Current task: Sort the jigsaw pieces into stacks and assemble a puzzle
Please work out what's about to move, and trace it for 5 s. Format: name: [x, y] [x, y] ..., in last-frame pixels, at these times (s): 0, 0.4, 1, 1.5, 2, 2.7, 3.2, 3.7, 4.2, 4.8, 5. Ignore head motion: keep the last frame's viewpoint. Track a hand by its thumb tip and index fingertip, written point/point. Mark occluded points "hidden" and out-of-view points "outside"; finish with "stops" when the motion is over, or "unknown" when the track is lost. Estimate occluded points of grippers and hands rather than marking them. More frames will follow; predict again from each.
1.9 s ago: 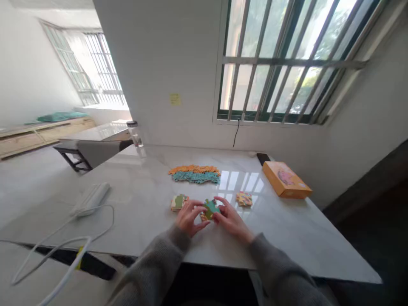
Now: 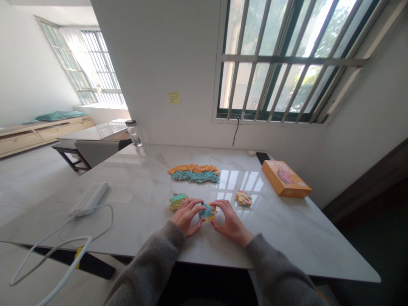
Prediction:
light blue jigsaw piece with orange edges: [207, 212] [212, 209] [213, 212] [213, 213] [242, 198] stops
teal, green and red jigsaw piece: hidden hidden hidden hidden [207, 212] [211, 208] [213, 218] [179, 197] stops
left hand: [200, 220]/[207, 211] [209, 221]/[209, 211] [208, 221]/[208, 214] [207, 219]/[207, 215] [203, 220]/[207, 209] [207, 217]/[207, 213] [208, 227]/[216, 218] [177, 206]/[181, 199] [176, 206]/[180, 201] [211, 223]/[214, 214] [212, 225]/[213, 209]
right hand: [214, 221]/[210, 206] [217, 207]/[215, 199] [220, 205]/[216, 204] [215, 219]/[213, 205] [248, 200]/[246, 192] [216, 211]/[214, 199] [216, 210]/[213, 200] [219, 212]/[213, 210] [215, 215]/[207, 207] [216, 213]/[211, 203] [217, 210]/[214, 199]

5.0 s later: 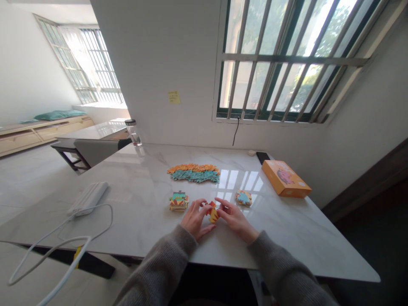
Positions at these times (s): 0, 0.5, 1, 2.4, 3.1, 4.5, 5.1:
red and yellow striped jigsaw piece: [213, 212] [208, 209] [179, 198] hidden hidden [170, 193] [169, 192]
stack of colourful jigsaw pieces: [178, 203] [178, 203] [178, 203] [180, 209] [192, 200] [170, 193] [166, 193]
left hand: [212, 225]/[212, 209] [204, 218]/[209, 206] [175, 204]/[178, 195] [186, 215]/[185, 203] [193, 205]/[196, 186] [167, 187]/[171, 183] [166, 204]/[167, 182]
right hand: [216, 210]/[213, 199] [216, 210]/[215, 196] [217, 209]/[214, 200] [187, 215]/[183, 199] [201, 210]/[195, 188] [219, 211]/[218, 198] [217, 210]/[215, 197]

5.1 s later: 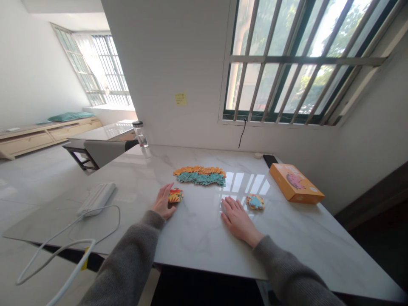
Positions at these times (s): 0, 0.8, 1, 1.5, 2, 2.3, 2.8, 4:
bunch of teal-backed jigsaw pieces: [194, 178] [194, 178] [194, 178] [194, 178] [200, 178] [202, 179] [201, 181] [217, 200]
left hand: [172, 206]/[172, 184] [173, 203]/[182, 195] [169, 204]/[177, 197] [186, 185]/[185, 173] [202, 185]/[194, 174] [204, 189]/[198, 174] [197, 188]/[198, 176] [217, 208]/[222, 193]
right hand: [224, 214]/[222, 201] [226, 214]/[222, 200] [226, 214]/[222, 200] [224, 205]/[222, 193] [220, 190]/[219, 179] [213, 187]/[208, 177] [211, 187]/[204, 180] [224, 193]/[218, 189]

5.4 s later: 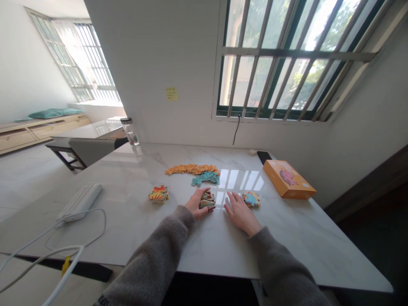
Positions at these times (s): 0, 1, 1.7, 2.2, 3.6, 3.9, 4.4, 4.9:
bunch of teal-backed jigsaw pieces: [207, 200] [210, 202] [220, 203] [218, 205] stops
pale green and red jigsaw piece: hidden hidden hidden [195, 197] [204, 211] [195, 202] [158, 191] [158, 192]
left hand: [207, 209]/[210, 189] [211, 210]/[212, 189] [217, 219]/[216, 207] [200, 200]/[200, 194] [202, 220]/[207, 209] [193, 208]/[196, 200] [156, 194]/[160, 191] [195, 209]/[198, 193]
right hand: [227, 204]/[227, 194] [220, 206]/[217, 199] [218, 202]/[219, 189] [217, 204]/[218, 190] [216, 206]/[215, 193] stops

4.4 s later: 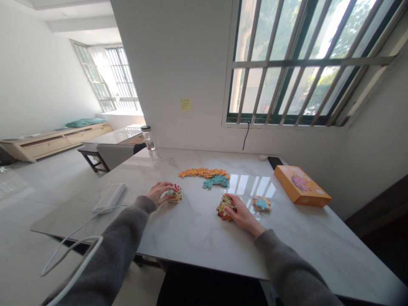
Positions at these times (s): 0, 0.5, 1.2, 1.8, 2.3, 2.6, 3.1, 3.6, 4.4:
orange and yellow patterned jigsaw piece: hidden hidden hidden [226, 216] [226, 211] [225, 209] [225, 205] [189, 189] [175, 191]
left hand: [172, 194]/[176, 192] [207, 209]/[210, 194] [223, 209]/[220, 195] [223, 224]/[226, 208] [225, 216]/[224, 206] [225, 213]/[224, 205] [221, 215]/[228, 209] [185, 197]/[190, 194] [194, 205]/[197, 202]
right hand: [226, 207]/[225, 195] [225, 209]/[225, 194] [228, 207]/[226, 194] [231, 209]/[228, 202] [231, 204]/[227, 202] [229, 205]/[228, 194] [230, 205]/[229, 205] [236, 203]/[232, 198] [237, 203]/[233, 198]

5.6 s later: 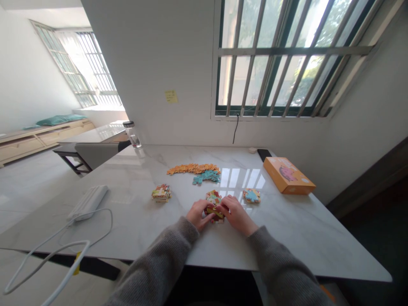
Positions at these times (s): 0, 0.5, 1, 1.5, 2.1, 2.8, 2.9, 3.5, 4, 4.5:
brown jigsaw piece with yellow-green stripe: [215, 213] [216, 209] [163, 189] [160, 191] stops
pink multicoloured jigsaw piece: hidden [215, 219] [215, 219] [215, 219] [215, 219] [215, 216] [215, 213] [251, 194] stops
left hand: [213, 213]/[214, 208] [212, 216]/[216, 201] [161, 196]/[164, 184] [155, 195]/[157, 181] [209, 228]/[209, 211] [206, 209]/[203, 207] [203, 206]/[204, 202] [207, 215]/[209, 214] [210, 224]/[214, 207] [209, 218]/[210, 212]
right hand: [218, 204]/[221, 212] [221, 199]/[222, 208] [224, 200]/[218, 198] [224, 200]/[219, 197] [224, 200]/[219, 196] [211, 222]/[206, 207] [215, 219]/[212, 204] [253, 196]/[251, 192] [219, 220]/[219, 209] [221, 212]/[222, 214]

